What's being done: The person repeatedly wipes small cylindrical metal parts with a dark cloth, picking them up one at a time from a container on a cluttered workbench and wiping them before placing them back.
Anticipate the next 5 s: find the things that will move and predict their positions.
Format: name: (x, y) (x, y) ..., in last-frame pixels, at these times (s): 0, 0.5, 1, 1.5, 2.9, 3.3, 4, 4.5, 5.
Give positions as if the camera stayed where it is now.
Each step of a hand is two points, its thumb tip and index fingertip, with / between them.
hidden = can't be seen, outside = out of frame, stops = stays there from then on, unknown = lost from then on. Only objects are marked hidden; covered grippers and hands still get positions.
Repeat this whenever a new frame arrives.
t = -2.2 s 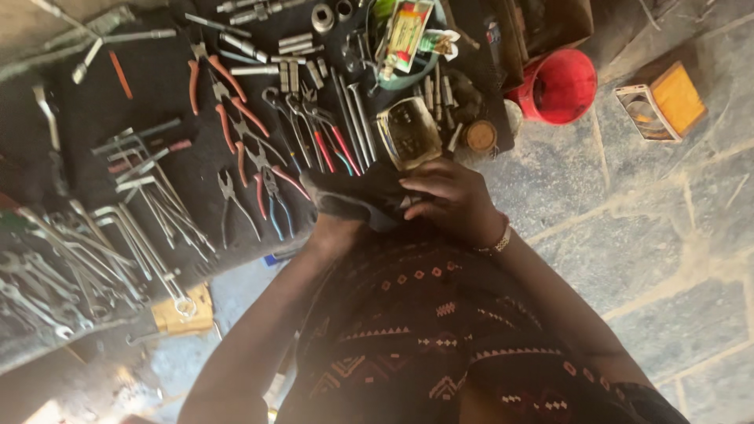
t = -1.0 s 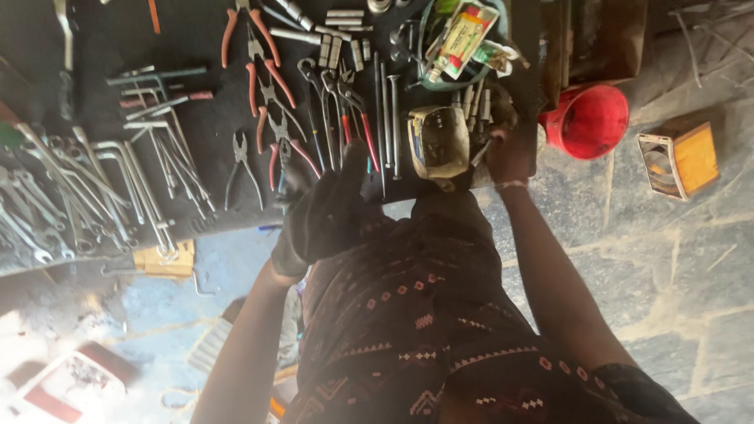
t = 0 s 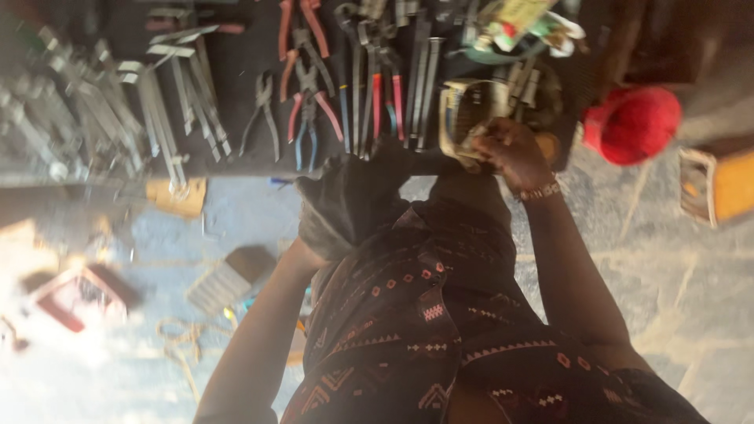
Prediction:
dark cloth: (351, 203) (421, 210) (398, 205) (375, 197) (365, 189) (368, 177) (368, 158) (368, 145) (370, 138)
small metal socket: (478, 137) (508, 207) (466, 212) (457, 199) (432, 209) (501, 157) hidden hidden hidden
left hand: (401, 183)/(390, 161) (435, 234)/(448, 222) (422, 234)/(433, 224) (424, 206)/(429, 199) (406, 180)/(408, 177) (387, 194)/(388, 192) (372, 188)/(379, 180) (425, 147)/(437, 126) (393, 160)/(407, 131)
right hand: (474, 142)/(471, 133) (497, 217)/(518, 198) (486, 208)/(472, 230) (444, 213)/(456, 196) (415, 208)/(425, 204) (502, 163)/(509, 162) (478, 106)/(466, 96) (459, 76)/(463, 73) (465, 97)/(469, 96)

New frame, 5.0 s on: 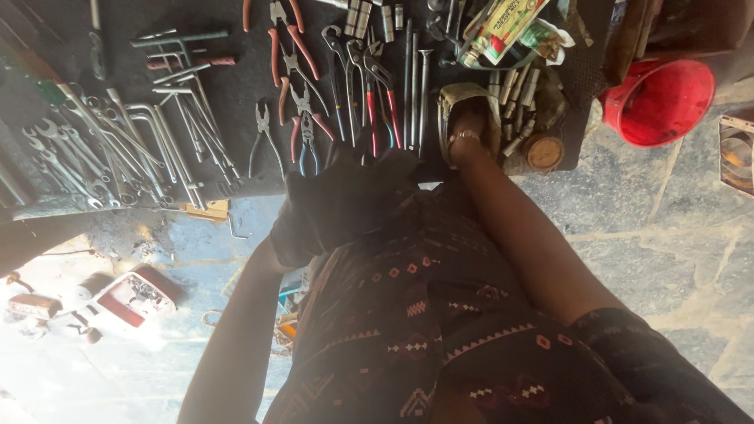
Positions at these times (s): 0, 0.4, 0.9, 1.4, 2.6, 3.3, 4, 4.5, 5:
dark cloth: (342, 203) (343, 202) (361, 223) (374, 258) (352, 279) (370, 242) (380, 280) stops
large chrome socket with blue band: hidden (457, 123) (465, 191) (458, 230) (441, 257) (431, 275) (414, 259) (409, 247) (401, 254)
left hand: (367, 219)/(377, 193) (387, 200)/(391, 170) (411, 230)/(415, 217) (406, 272)/(416, 268) (387, 303)/(408, 297) (388, 237)/(410, 240) (382, 264)/(403, 265) (369, 266)/(406, 256) (379, 253)/(423, 250)
right hand: (454, 110)/(458, 107) (460, 108)/(457, 107) (478, 176)/(464, 176) (458, 251)/(459, 211) (452, 224)/(443, 269) (440, 284)/(459, 250) (409, 296)/(436, 214) (418, 277)/(438, 215) (409, 277)/(418, 243)

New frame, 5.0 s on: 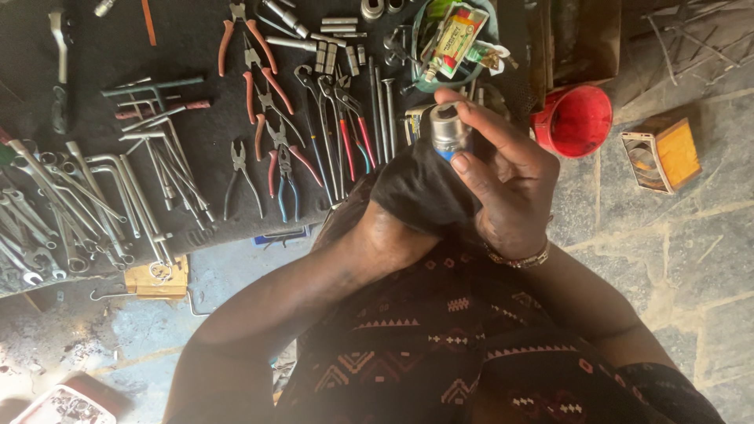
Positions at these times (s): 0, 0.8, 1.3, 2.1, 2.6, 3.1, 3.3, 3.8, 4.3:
dark cloth: (424, 188) (397, 179) (397, 179) (407, 185) (410, 182) (381, 159) (384, 158) (392, 153) (400, 168)
large chrome socket with blue band: (449, 130) (474, 124) (465, 132) (471, 137) (474, 137) (467, 168) (464, 163) (460, 168) (448, 171)
left hand: (420, 156)/(458, 153) (434, 185)/(439, 175) (427, 193)/(430, 179) (436, 193)/(439, 174) (439, 192)/(442, 174) (420, 166)/(427, 162) (422, 168)/(425, 162) (421, 189)/(433, 164) (437, 170)/(442, 141)
right hand: (456, 158)/(466, 109) (464, 156)/(480, 99) (482, 154)/(472, 103) (472, 172)/(478, 106) (484, 172)/(481, 108) (465, 168)/(478, 142) (449, 170)/(470, 145) (460, 169)/(453, 146) (446, 149)/(437, 153)

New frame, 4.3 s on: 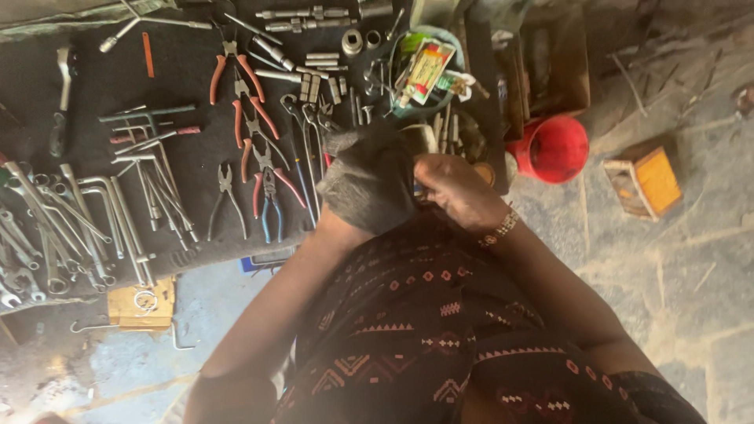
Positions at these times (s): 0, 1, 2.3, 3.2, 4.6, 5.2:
dark cloth: (369, 177) (419, 162) (301, 284) (403, 218) (479, 218) (399, 208)
large chrome socket with blue band: (419, 184) (478, 155) hidden hidden hidden hidden
left hand: (403, 179)/(406, 151) (449, 142)/(451, 139) (292, 273)/(299, 244) (439, 226)/(447, 211) (512, 207)/(521, 196) (441, 203)/(443, 190)
right hand: (416, 163)/(409, 168) (465, 152)/(455, 147) (419, 160)/(411, 143) (450, 212)/(456, 191) (522, 200)/(512, 188) (436, 205)/(413, 175)

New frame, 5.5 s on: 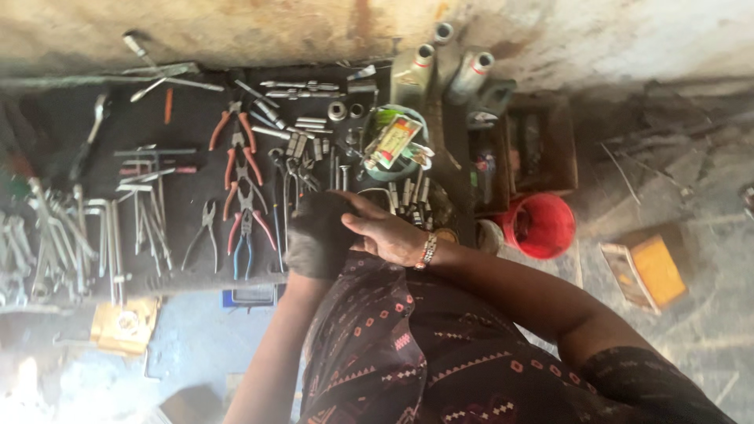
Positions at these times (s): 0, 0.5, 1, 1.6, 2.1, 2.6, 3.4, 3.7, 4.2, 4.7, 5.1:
dark cloth: (318, 233) (312, 276) (326, 294) (336, 291) (259, 317) (258, 342) (317, 257) (327, 244) (322, 200) (297, 160) (261, 163)
small metal socket: hidden hidden hidden (377, 274) (384, 186) hidden hidden hidden hidden hidden hidden
small metal socket: hidden hidden hidden hidden hidden hidden (375, 224) (394, 220) (372, 204) (377, 176) (418, 169)
left hand: (350, 221)/(346, 200) (345, 265)/(340, 260) (362, 289)/(351, 289) (349, 275)/(342, 284) (259, 319)/(278, 281) (257, 370)/(274, 322) (356, 254)/(357, 230) (364, 252)/(366, 221) (344, 206)/(351, 187) (320, 159)/(332, 158) (287, 160)/(290, 164)
right hand: (347, 217)/(330, 197) (330, 246)/(317, 249) (359, 282)/(348, 273) (387, 275)/(372, 271) (389, 183)/(385, 179) (358, 195)/(359, 188) (382, 233)/(379, 214) (406, 224)/(402, 209) (377, 191)/(373, 210) (379, 163)/(382, 182) (416, 172)/(419, 159)

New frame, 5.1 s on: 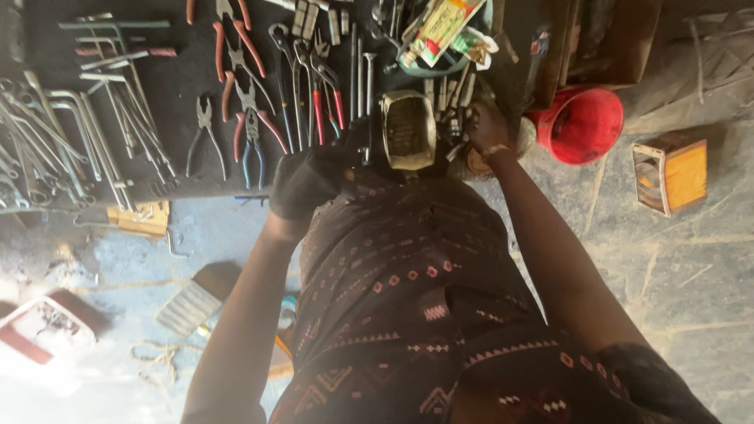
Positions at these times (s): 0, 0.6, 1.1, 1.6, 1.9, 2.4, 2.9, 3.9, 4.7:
dark cloth: (312, 179) (318, 185) (343, 175) (392, 206) (376, 189) (375, 202) (353, 200) (299, 223) (288, 227)
small metal socket: hidden hidden (431, 136) (457, 170) (438, 188) (438, 179) (425, 198) hidden hidden
left hand: (347, 175)/(350, 178) (335, 170)/(334, 148) (357, 162)/(365, 162) (429, 201)/(433, 177) (429, 183)/(427, 174) (401, 190)/(402, 169) (403, 210)/(389, 223) (315, 223)/(315, 203) (305, 223)/(311, 196)
right hand: (467, 119)/(472, 102) (403, 127)/(408, 125) (420, 154)/(419, 149) (469, 172)/(451, 178) (435, 191)/(435, 187) (436, 188)/(438, 167) (438, 182)/(421, 191) (405, 103)/(407, 108) (426, 95)/(426, 87)

